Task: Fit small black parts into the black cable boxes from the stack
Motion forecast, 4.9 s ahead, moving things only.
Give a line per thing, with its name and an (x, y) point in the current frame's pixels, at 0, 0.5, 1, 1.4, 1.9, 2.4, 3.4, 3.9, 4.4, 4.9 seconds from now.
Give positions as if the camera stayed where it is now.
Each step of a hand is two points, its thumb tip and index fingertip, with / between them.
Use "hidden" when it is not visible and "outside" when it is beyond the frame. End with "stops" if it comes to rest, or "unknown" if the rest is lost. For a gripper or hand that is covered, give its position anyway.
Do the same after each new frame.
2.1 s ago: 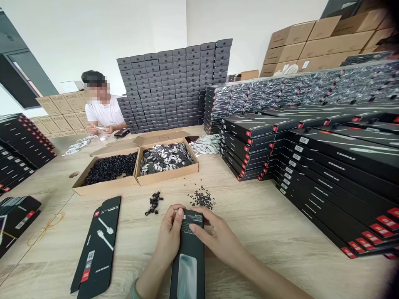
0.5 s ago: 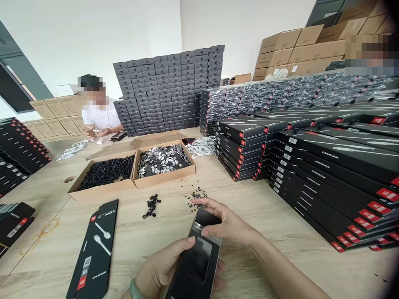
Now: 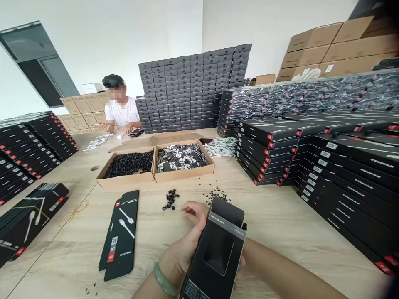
black cable box: (215, 256) (211, 243) (211, 249) (210, 246) (210, 248) (201, 243) (211, 246) (212, 244) stops
left hand: (203, 211)/(243, 256) (201, 207)/(221, 221) (209, 211)/(224, 220) (209, 211)/(224, 221) (209, 210)/(223, 222) (204, 209)/(216, 213) (215, 212)/(221, 205) (218, 220)/(220, 207) (216, 215)/(220, 206) (215, 218)/(217, 208)

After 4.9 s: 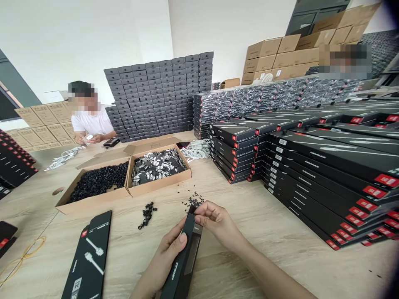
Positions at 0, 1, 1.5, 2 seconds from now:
black cable box: (184, 259) (188, 259) (193, 252) (193, 255)
left hand: (185, 231)/(190, 217) (192, 238)/(196, 218) (195, 251)/(196, 218) (190, 252)/(197, 223)

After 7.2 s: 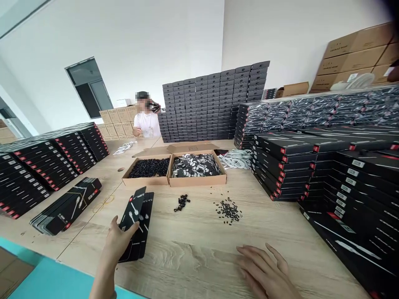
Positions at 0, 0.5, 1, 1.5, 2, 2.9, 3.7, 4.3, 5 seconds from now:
black cable box: (130, 218) (217, 248) (231, 247) (218, 211) (208, 205) (231, 231) (230, 235) (232, 240) (229, 239)
left hand: (137, 218)/(118, 215) (188, 248)/(209, 248) (217, 238)/(217, 235) (203, 202)/(203, 201) (202, 208)/(206, 203) (214, 215)/(216, 219) (217, 218)/(218, 222) (223, 223)/(220, 225) (221, 220)/(217, 219)
right hand: (241, 273)/(233, 262) (219, 208)/(218, 203) (227, 205)/(234, 210) (223, 218)/(217, 219) (224, 247)/(212, 224) (230, 213)/(230, 221) (235, 208)/(221, 216) (231, 214)/(221, 219) (230, 220)/(219, 217)

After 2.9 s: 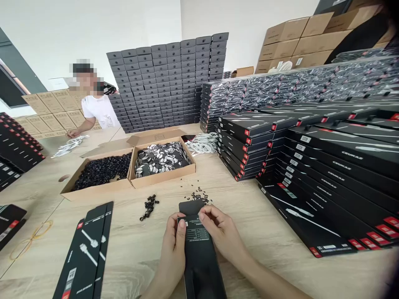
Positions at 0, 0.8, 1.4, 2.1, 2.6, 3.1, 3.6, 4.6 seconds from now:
black cable box: (201, 256) (200, 262) (203, 267) (200, 269) (196, 271) (183, 231) (193, 275) (188, 264)
left hand: (183, 219)/(186, 219) (186, 220)/(189, 221) (193, 224)/(191, 225) (191, 223)/(187, 219) (184, 218)/(185, 220) (148, 202)/(147, 204) (193, 242)/(219, 250) (187, 229)/(209, 235)
right hand: (200, 212)/(200, 219) (204, 205)/(190, 215) (201, 212)/(192, 218) (200, 219)/(188, 217) (194, 221)/(196, 224) (205, 221)/(204, 219) (207, 219)/(198, 204) (202, 212)/(208, 207)

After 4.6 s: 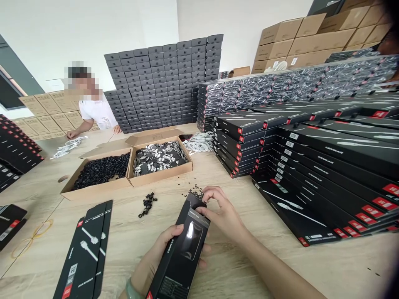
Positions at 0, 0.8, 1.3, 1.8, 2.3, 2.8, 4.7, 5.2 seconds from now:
black cable box: (182, 251) (187, 253) (182, 247) (181, 248) (180, 251) (185, 260) (281, 206) (282, 198)
black cable box: (83, 252) (83, 252) (83, 252) (83, 252) (83, 252) (83, 252) (83, 252) (117, 247)
small black part: hidden hidden hidden (205, 192) (196, 206) hidden hidden hidden
left hand: (183, 223)/(204, 228) (176, 229)/(206, 237) (169, 219)/(200, 226) (178, 214)/(196, 219) (183, 219)/(191, 206) (197, 237)/(200, 214) unknown
right hand: (197, 207)/(203, 202) (176, 200)/(174, 200) (174, 190)/(177, 191) (206, 189)/(204, 188) (194, 209)/(203, 203) (195, 215)/(206, 209) (279, 225)/(283, 207) (289, 215)/(295, 201)

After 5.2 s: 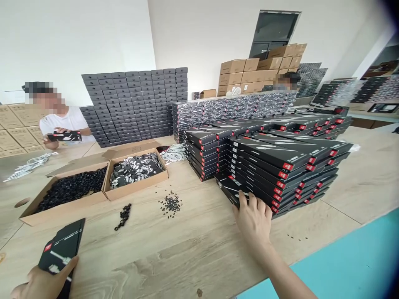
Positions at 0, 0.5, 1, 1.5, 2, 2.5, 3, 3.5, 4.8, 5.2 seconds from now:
black cable box: (234, 191) (242, 197) stops
black cable box: (92, 252) (129, 242) (161, 233) (161, 231) (161, 233) (147, 217) (159, 236) (166, 238) (161, 230) (158, 211)
right hand: (238, 203)/(241, 191) (191, 207)/(188, 196) (171, 193)/(177, 197) (172, 192)/(181, 198) (163, 202)/(170, 189) (155, 222)/(150, 217) (170, 201)/(170, 188) (167, 202)/(168, 204) (169, 190)/(162, 192) (161, 181)/(155, 184)

